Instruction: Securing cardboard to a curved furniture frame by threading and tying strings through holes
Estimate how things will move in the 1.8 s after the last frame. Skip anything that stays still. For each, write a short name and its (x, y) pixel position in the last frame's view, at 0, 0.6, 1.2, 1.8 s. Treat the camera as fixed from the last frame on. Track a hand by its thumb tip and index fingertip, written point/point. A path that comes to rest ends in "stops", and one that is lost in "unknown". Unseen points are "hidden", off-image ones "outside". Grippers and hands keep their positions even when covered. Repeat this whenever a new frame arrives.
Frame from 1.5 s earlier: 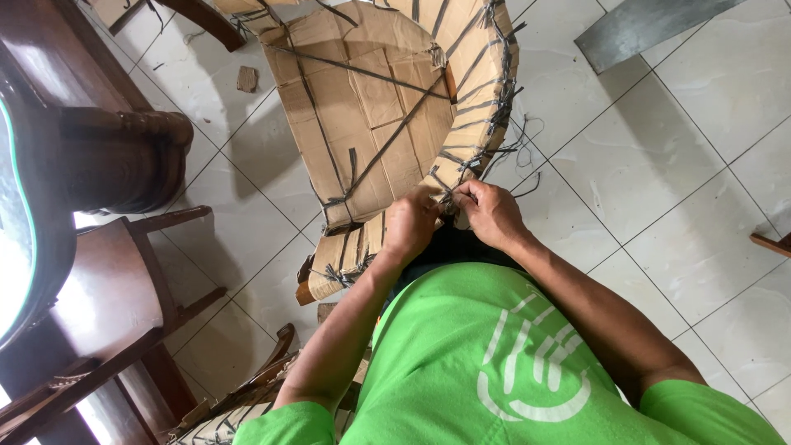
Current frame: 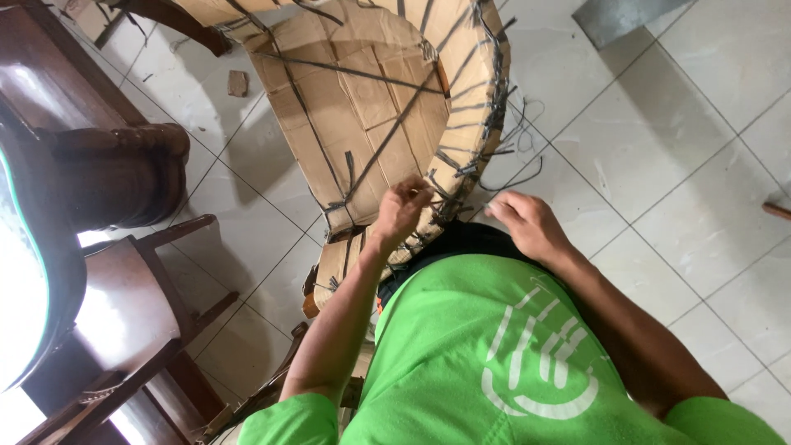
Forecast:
dark tying string: (455, 204) (454, 209) (475, 212) (455, 203)
left hand: (437, 196)/(436, 196) (434, 207)/(430, 209) (459, 200)/(461, 200) (458, 209)/(458, 200)
right hand: (489, 211)/(490, 217) (490, 220)/(490, 231) (511, 225)/(511, 233) (463, 192)/(468, 205)

